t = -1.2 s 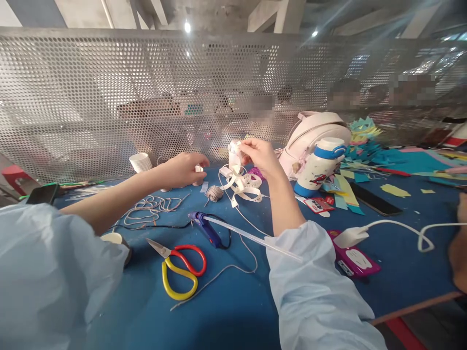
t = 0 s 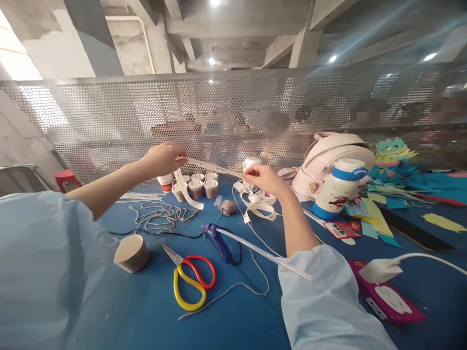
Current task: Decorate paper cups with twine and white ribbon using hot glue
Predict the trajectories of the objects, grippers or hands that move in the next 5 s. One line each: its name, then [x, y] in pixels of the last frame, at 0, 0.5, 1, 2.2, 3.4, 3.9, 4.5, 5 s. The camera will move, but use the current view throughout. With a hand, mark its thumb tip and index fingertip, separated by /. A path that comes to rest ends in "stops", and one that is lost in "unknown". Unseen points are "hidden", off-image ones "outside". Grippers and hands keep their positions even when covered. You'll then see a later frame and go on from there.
white printed ribbon strip: [194, 162] [170, 170] [187, 201] [204, 213] [171, 184] [94, 204] [92, 197] [51, 181]
left hand: [188, 159]/[183, 162] [172, 168]/[153, 171] [183, 186]/[187, 181] [218, 187]/[215, 192] [170, 175]/[169, 176] [73, 186]/[75, 179] [66, 174]/[70, 165] [1, 171]/outside
right hand: [244, 177]/[244, 178] [242, 168]/[247, 174] [227, 177]/[226, 176] [224, 181]/[223, 178] [229, 174]/[233, 174] unknown

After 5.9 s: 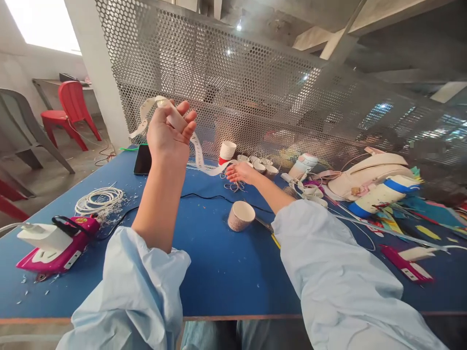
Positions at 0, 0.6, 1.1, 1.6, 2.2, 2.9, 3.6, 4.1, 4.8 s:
white printed ribbon strip: [196, 142] [196, 167] [204, 195] [224, 207] [221, 214] [219, 222] [208, 230] [216, 248] [201, 249]
left hand: [170, 106]/[172, 101] [174, 138]/[175, 137] [185, 173]/[178, 177] [263, 197]/[259, 197] [238, 195]/[235, 195] [231, 204]/[231, 205] [230, 211]/[227, 205] [245, 229]/[239, 221] [245, 239]/[241, 238]
right hand: [224, 169]/[223, 170] [277, 195]/[272, 176] [269, 192]/[266, 193] [272, 197]/[264, 196] [263, 202]/[257, 201] [267, 205]/[260, 205] [257, 207]/[253, 207] [252, 210]/[247, 210] [251, 211]/[247, 212]

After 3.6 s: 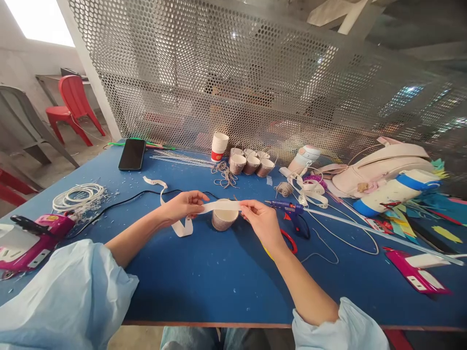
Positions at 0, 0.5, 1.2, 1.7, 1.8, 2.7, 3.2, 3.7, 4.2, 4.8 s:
white printed ribbon strip: [185, 228] [192, 248] [179, 248] [207, 275] [211, 280] [196, 287] [195, 266] [200, 257] [195, 280] [211, 294]
left hand: [209, 209]/[209, 202] [223, 228]/[220, 219] [225, 239]/[220, 238] [235, 236]/[223, 242] [236, 234]/[225, 245] [220, 230]/[218, 223] [211, 207]/[210, 217] [204, 205]/[204, 210] [208, 222]/[210, 223] [225, 238]/[236, 250]
right hand: [240, 206]/[237, 205] [235, 209]/[231, 207] [234, 209]/[232, 210] [233, 209]/[231, 210] [233, 210]/[230, 211] [242, 208]/[241, 207] [242, 206]/[245, 204] [241, 207]/[240, 205] [231, 214]/[232, 212] [228, 214]/[230, 216]

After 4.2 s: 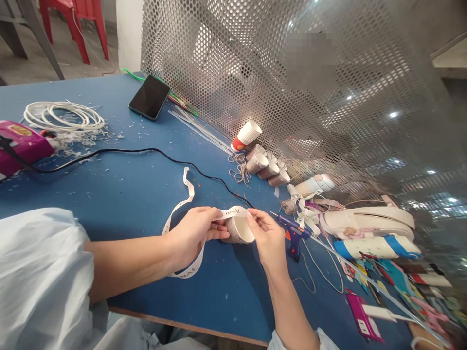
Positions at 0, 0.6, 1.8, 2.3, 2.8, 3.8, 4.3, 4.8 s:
white printed ribbon strip: [190, 272] [200, 292] [210, 284] [200, 276] [182, 233] [218, 265] [190, 242] [210, 290]
left hand: [223, 215]/[227, 218] [237, 240]/[247, 258] [254, 240]/[241, 263] [228, 226]/[228, 234] [202, 173]/[206, 168] [248, 200]/[244, 203] [234, 176]/[237, 175] [241, 214]/[239, 202]
right hand: [247, 215]/[246, 212] [245, 214]/[242, 215] [245, 210]/[242, 210] [253, 209]/[247, 206] [256, 215]/[252, 207] [263, 209]/[250, 207] [252, 211]/[250, 202] [294, 247]/[288, 248]

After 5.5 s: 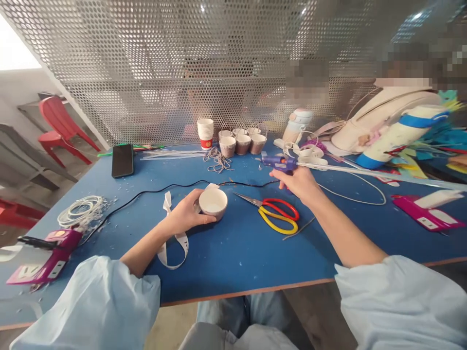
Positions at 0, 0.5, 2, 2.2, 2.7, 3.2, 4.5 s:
blue hot glue gun: [282, 165] [248, 196] [241, 213] [241, 214] [241, 215] [246, 215] [241, 204]
left hand: [216, 217]/[211, 196] [221, 214]/[213, 196] [224, 213]/[215, 196] stops
right hand: [271, 173]/[272, 175] [239, 203]/[242, 205] [244, 215]/[242, 216] [243, 213]/[243, 216] [242, 213]/[243, 216] [247, 215]/[246, 216] [236, 208]/[244, 215]

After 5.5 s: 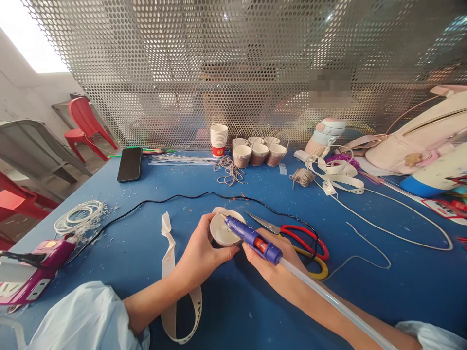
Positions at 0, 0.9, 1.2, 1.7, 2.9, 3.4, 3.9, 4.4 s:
blue hot glue gun: [252, 239] [252, 239] [250, 243] [253, 239] [252, 241] [253, 237] [254, 237] [266, 229]
right hand: [246, 244]/[254, 255] [247, 243]/[254, 255] [246, 247]/[247, 255] [248, 243]/[254, 253] [247, 246]/[247, 259] [248, 251]/[243, 252] [248, 252]/[240, 252] [255, 239]/[256, 251]

